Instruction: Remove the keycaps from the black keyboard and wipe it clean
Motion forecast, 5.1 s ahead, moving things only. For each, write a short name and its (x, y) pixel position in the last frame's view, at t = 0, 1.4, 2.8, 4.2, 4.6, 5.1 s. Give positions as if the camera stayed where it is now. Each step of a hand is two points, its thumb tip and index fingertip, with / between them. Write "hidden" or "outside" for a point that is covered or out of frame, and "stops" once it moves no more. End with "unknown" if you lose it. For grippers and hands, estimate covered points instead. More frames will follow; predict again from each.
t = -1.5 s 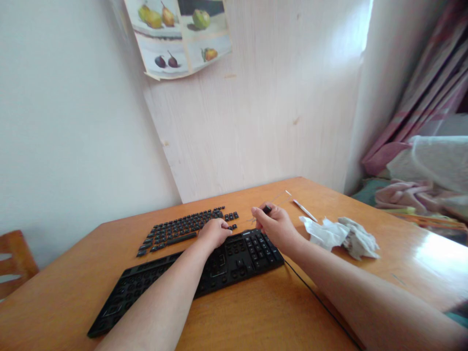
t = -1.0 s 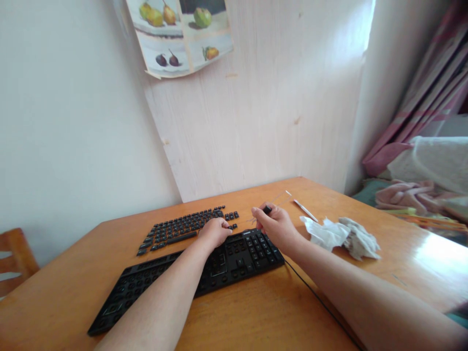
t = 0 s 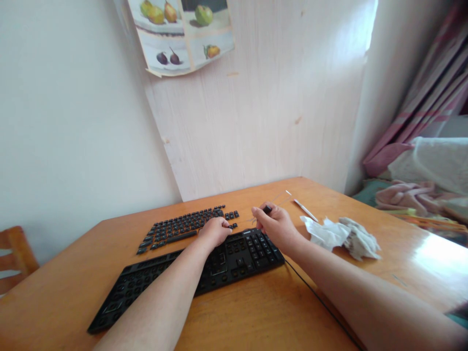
wire keycap puller with black handle: (266, 211) (266, 211) (266, 210) (251, 242) (248, 250) (249, 246)
left hand: (231, 232)/(229, 229) (233, 231)/(232, 222) (228, 217)/(230, 221) (224, 246)/(228, 251) (228, 248)/(232, 255) (230, 251)/(235, 257)
right hand: (254, 209)/(259, 220) (253, 210)/(259, 221) (253, 208)/(260, 219) (244, 254)/(248, 258) (243, 260)/(246, 265) (242, 257)/(245, 263)

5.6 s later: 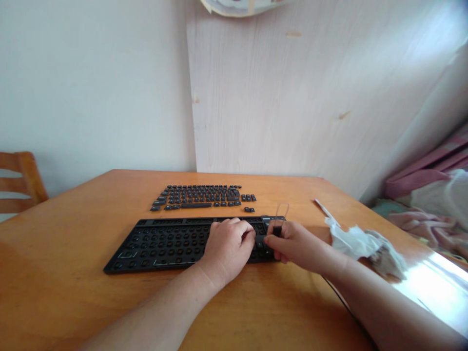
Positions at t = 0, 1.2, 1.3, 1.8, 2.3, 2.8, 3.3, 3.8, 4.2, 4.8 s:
wire keycap puller with black handle: (277, 231) (282, 227) (289, 220) (292, 217) (284, 222) (286, 223) (270, 231) (270, 234) (282, 205) (272, 202)
small black keycap: hidden hidden (277, 229) (271, 228) (261, 235) (260, 230) (254, 228) (255, 227) (266, 208) (260, 207)
left hand: (252, 233)/(254, 239) (253, 245)/(253, 244) (253, 246)/(253, 245) (261, 245)/(261, 231) (259, 244)/(261, 240) (258, 244)/(257, 235) (258, 239)/(256, 234) (258, 233)/(256, 228) (235, 219)/(236, 215) (233, 220)/(235, 222)
right hand: (266, 241)/(270, 245) (271, 239)/(275, 242) (276, 230)/(281, 236) (272, 218)/(277, 228) (266, 225)/(266, 233) (269, 223)/(267, 230) (264, 239)/(256, 230) (262, 239)/(258, 231) (269, 212)/(268, 210) (264, 211)/(263, 209)

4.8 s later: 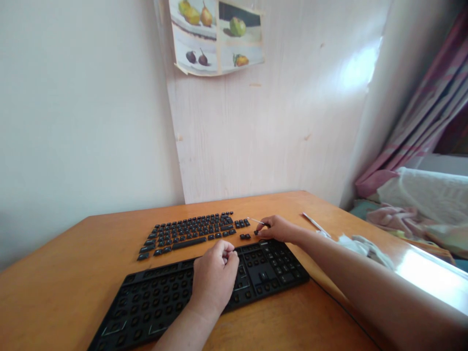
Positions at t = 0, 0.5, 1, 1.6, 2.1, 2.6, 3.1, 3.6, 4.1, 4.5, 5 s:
wire keycap puller with black handle: (266, 224) (262, 225) (262, 225) (279, 220) (281, 258) (275, 263) (274, 266) (275, 263) (274, 261) (274, 262) (279, 254)
left hand: (232, 254)/(234, 255) (233, 255)/(235, 258) (233, 256)/(235, 258) (235, 256)/(237, 258) (236, 257)/(237, 258) (237, 258)/(238, 260) (237, 259)/(239, 260) (238, 260)/(239, 261) (239, 259)/(240, 261) (239, 260)/(239, 262) (240, 264)/(241, 262)
right hand: (260, 236)/(259, 234) (257, 237)/(254, 235) (258, 237)/(254, 232) (271, 222)/(270, 232) (266, 268)/(269, 276) (260, 275)/(266, 283) (261, 278)/(269, 290) (261, 275)/(266, 281) (262, 274)/(265, 279) (260, 274)/(264, 280) (265, 259)/(273, 272)

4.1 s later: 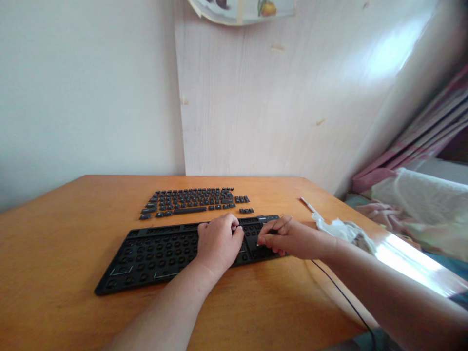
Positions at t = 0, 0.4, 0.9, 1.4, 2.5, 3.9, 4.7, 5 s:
wire keycap puller with black handle: (272, 232) (272, 233) (277, 228) (284, 220) (268, 232) (216, 216) stops
small black keycap: (260, 245) (260, 245) (259, 242) (261, 227) (251, 223) (244, 188) (247, 198) (245, 205)
left hand: (238, 228)/(238, 230) (238, 228)/(239, 230) (239, 232)/(240, 231) (254, 234)/(254, 226) (258, 233)/(253, 221) (234, 207)/(234, 214) (206, 202)/(210, 204) (206, 204)/(210, 206)
right hand: (260, 242)/(261, 247) (258, 241)/(260, 247) (263, 230)/(269, 241) (270, 218)/(273, 229) (260, 238)/(253, 231) (244, 184)/(243, 194) (250, 200)/(247, 200) (247, 204)/(249, 206)

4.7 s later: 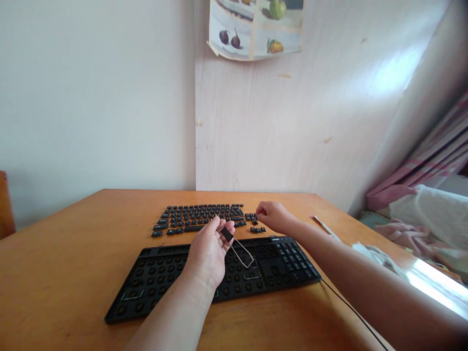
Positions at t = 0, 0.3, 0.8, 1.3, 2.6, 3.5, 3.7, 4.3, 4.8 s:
wire keycap puller with black handle: (227, 235) (228, 236) (226, 240) (228, 243) (229, 244) (229, 246) (229, 244) stops
small black keycap: (258, 215) (256, 222) (254, 225) (239, 222) (238, 228) (243, 226) (243, 224) (257, 222) (256, 225)
left hand: (219, 220)/(222, 223) (219, 222)/(223, 225) (222, 223)/(225, 225) (235, 223)/(234, 224) (237, 225)/(234, 225) (243, 224)/(240, 226) (241, 223)/(237, 226) (234, 223)/(230, 227) (236, 224)/(231, 226)
right hand: (262, 217)/(259, 217) (258, 222)/(260, 224) (257, 225)/(259, 227) (243, 221)/(244, 225) (241, 233)/(238, 231) (247, 231)/(241, 230) (248, 227)/(244, 226) (261, 226)/(259, 225) (259, 227)/(257, 227)

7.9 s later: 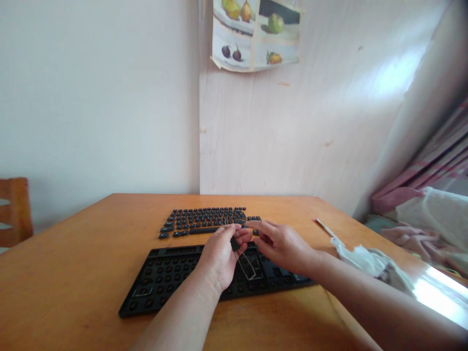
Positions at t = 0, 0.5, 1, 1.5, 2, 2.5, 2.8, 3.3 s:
wire keycap puller with black handle: (235, 244) (255, 249) (298, 213) (312, 221) (296, 230) (288, 233) stops
left hand: (236, 228)/(238, 227) (251, 229)/(261, 235) (261, 232)/(257, 238) (274, 281)/(253, 239) (276, 293)/(255, 244) (277, 294)/(256, 245) (280, 295)/(257, 245) (282, 296)/(258, 245)
right hand: (259, 242)/(246, 226) (251, 267)/(243, 243) (301, 207)/(294, 214) (298, 217)/(301, 227) (284, 232)/(288, 239) (281, 235)/(284, 241) stops

